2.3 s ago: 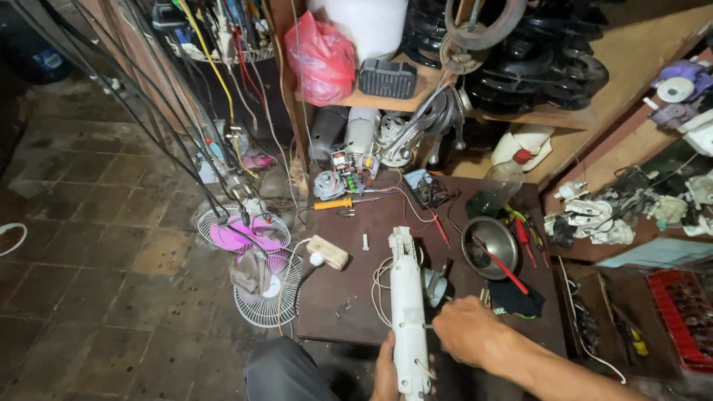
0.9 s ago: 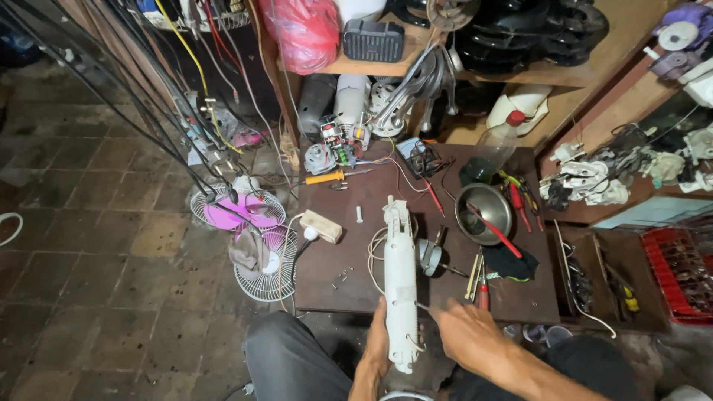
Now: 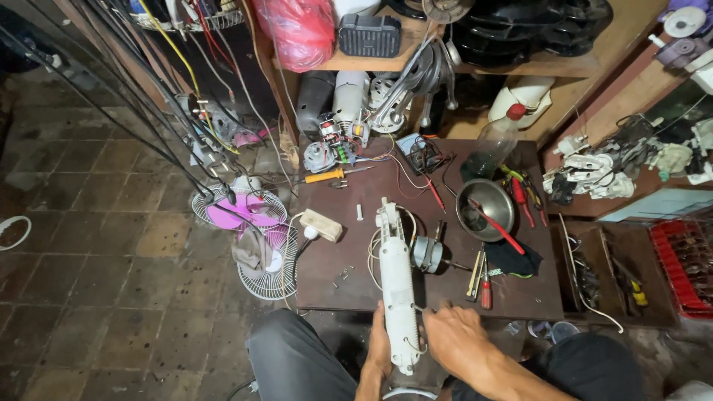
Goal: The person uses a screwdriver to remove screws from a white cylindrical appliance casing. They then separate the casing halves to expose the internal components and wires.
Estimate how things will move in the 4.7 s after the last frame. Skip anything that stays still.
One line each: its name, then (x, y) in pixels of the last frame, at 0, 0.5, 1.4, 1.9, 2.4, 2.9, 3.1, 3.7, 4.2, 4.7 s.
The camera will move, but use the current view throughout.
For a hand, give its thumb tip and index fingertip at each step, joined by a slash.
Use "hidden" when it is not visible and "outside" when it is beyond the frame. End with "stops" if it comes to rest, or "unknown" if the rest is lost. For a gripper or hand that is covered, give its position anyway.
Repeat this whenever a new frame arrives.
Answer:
red-handled screwdriver: (439, 314) (438, 312) (436, 310) (447, 306) (458, 303) (459, 301) (459, 304) (468, 306) (459, 304) (456, 298)
right hand: (439, 327)/(430, 328) (427, 326)/(431, 327) (441, 313)/(431, 303) (431, 301)/(432, 304) (425, 302)/(429, 300) (427, 304)/(429, 298) (422, 310)/(427, 306) (435, 306)/(431, 301) (431, 308)/(417, 305) (432, 303)/(421, 306)

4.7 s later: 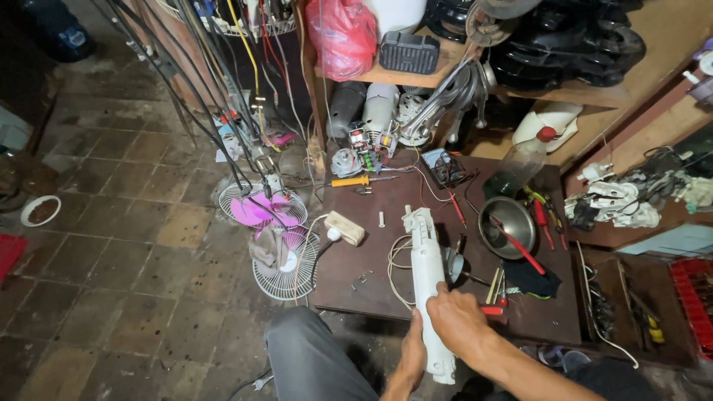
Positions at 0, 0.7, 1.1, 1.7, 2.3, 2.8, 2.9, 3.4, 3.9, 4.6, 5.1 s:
red-handled screwdriver: (478, 310) (472, 317) (463, 318) (480, 317) (482, 311) (480, 316) (478, 318) (471, 312) (486, 327) (473, 275) (464, 264)
left hand: (415, 310)/(438, 320) (413, 311)/(433, 316) (417, 315)/(436, 319) (417, 315)/(438, 318) (418, 315)/(435, 321) (417, 316)/(438, 320) (418, 319)/(431, 318) (419, 322)/(424, 316) (419, 315)/(441, 315) (432, 319)/(433, 313) (445, 334)/(431, 317)
right hand: (453, 311)/(442, 314) (455, 312)/(477, 328) (459, 314)/(456, 316) (458, 320)/(450, 310) (441, 322)/(445, 321) (440, 325)/(441, 321) (434, 324)/(436, 319) (436, 323)/(437, 314) (446, 328)/(439, 323) (443, 273)/(437, 271) (434, 268)/(428, 271)

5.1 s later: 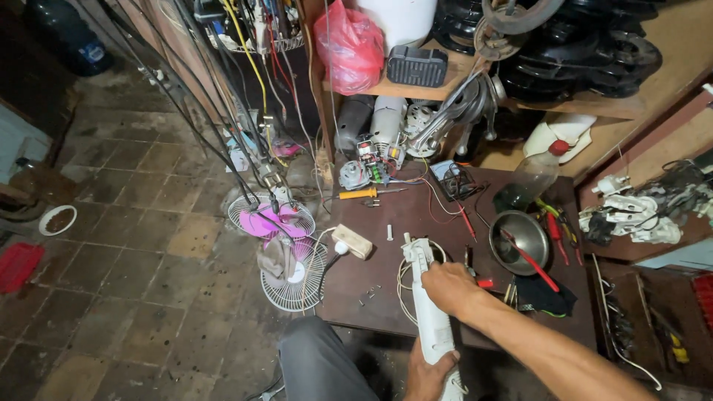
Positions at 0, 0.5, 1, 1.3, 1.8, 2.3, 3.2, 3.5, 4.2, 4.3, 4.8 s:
red-handled screwdriver: (474, 283) (463, 288) (458, 290) (460, 290) (470, 294) (464, 291) (488, 286) (488, 290) (482, 283) (486, 288) (493, 294)
left hand: (455, 356)/(440, 337) (458, 363)/(437, 334) (457, 363)/(439, 336) (455, 363)/(437, 332) (455, 365)/(438, 330) (456, 365)/(438, 331) (458, 363)/(436, 323) (457, 362)/(438, 325) (459, 363)/(441, 329) stops
right hand: (443, 286)/(436, 289) (450, 292)/(461, 298) (459, 291)/(458, 297) (457, 290)/(453, 285) (455, 290)/(469, 302) (460, 288)/(458, 283) (451, 285)/(449, 282) (455, 291)/(452, 290) (446, 286)/(440, 282) (452, 286)/(445, 279) (460, 292)/(451, 292)

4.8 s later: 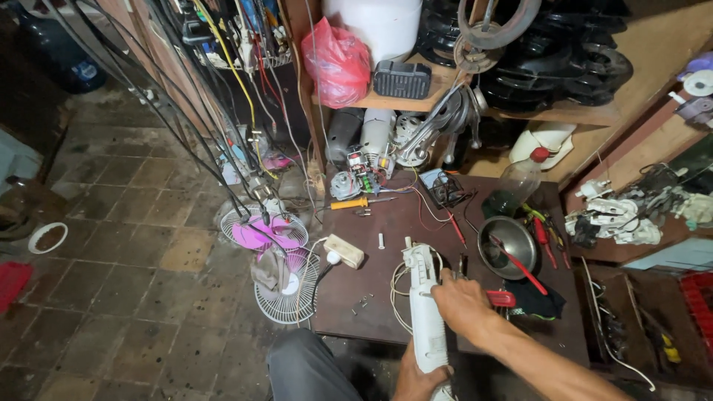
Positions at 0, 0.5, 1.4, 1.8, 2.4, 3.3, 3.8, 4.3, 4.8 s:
red-handled screwdriver: (481, 297) (466, 301) (461, 297) (459, 295) (476, 289) (466, 285) (464, 280) (456, 276) (455, 278)
right hand: (450, 297)/(441, 298) (469, 302)/(460, 309) (457, 294)/(448, 304) (457, 298)/(458, 303) (454, 296)/(444, 295) (432, 291)/(438, 288) (434, 288)/(435, 283) (430, 289)/(431, 284) (423, 285)/(427, 280)

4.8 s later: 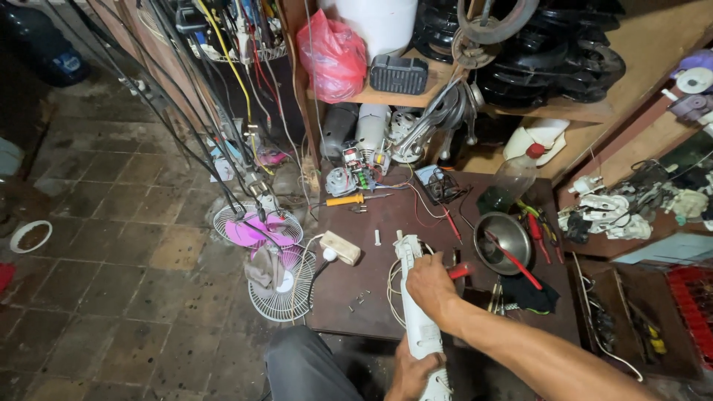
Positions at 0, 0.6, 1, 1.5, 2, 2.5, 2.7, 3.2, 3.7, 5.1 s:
white cylindrical fan casing with blue panel: (420, 317) (417, 317) (417, 316) (415, 314) (411, 313) (402, 309) (392, 309) (393, 298) (376, 298) (389, 253)
red-handled screwdriver: (451, 273) (456, 269) (457, 274) (470, 300) (476, 304) (477, 312) (483, 314) (482, 300) stops
gray metal fan motor: (446, 280) (446, 280) (446, 280) (446, 280) (446, 280) (446, 280) (446, 280) (446, 280) (429, 260) (427, 214)
left hand: (440, 357)/(432, 335) (437, 356)/(430, 335) (436, 356)/(429, 334) (432, 355)/(428, 338) (397, 329)/(430, 333) (390, 319)/(419, 327) (377, 316)/(409, 324) (384, 300)/(409, 313) (369, 312)/(383, 316) (406, 268)/(375, 260)
right hand: (420, 280)/(423, 275) (423, 278)/(429, 273) (426, 277)/(430, 279) (457, 295)/(449, 277) (475, 282)/(473, 264) (481, 295)/(492, 282) (490, 295)/(497, 282) (452, 288)/(460, 301) (428, 255)/(451, 271) (426, 277)/(419, 276)

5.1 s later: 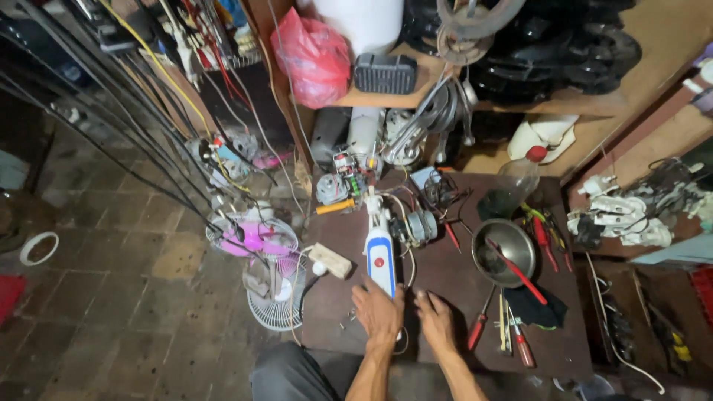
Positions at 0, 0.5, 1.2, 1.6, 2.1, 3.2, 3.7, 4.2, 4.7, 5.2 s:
white cylindrical fan casing with blue panel: (380, 265) (372, 263) (364, 256) (361, 243) (361, 245) (366, 240) (368, 243) (386, 263) (397, 289) (409, 310)
left hand: (398, 282)/(365, 273) (385, 279)/(368, 270) (360, 252)/(372, 262) (356, 235)/(368, 243) (355, 237)/(368, 246) (362, 230)/(372, 246) (361, 237)/(376, 249) (385, 259)/(394, 268) (427, 310)/(387, 288) (397, 331)/(407, 329)
right hand: (420, 289)/(415, 287) (419, 305)/(418, 295) (393, 333)/(385, 318) (369, 326)/(364, 334) (371, 329)/(361, 318) (362, 284)/(373, 259) (373, 313)/(360, 299) (369, 325)/(374, 313) (439, 343)/(437, 321) (417, 377)/(440, 351)

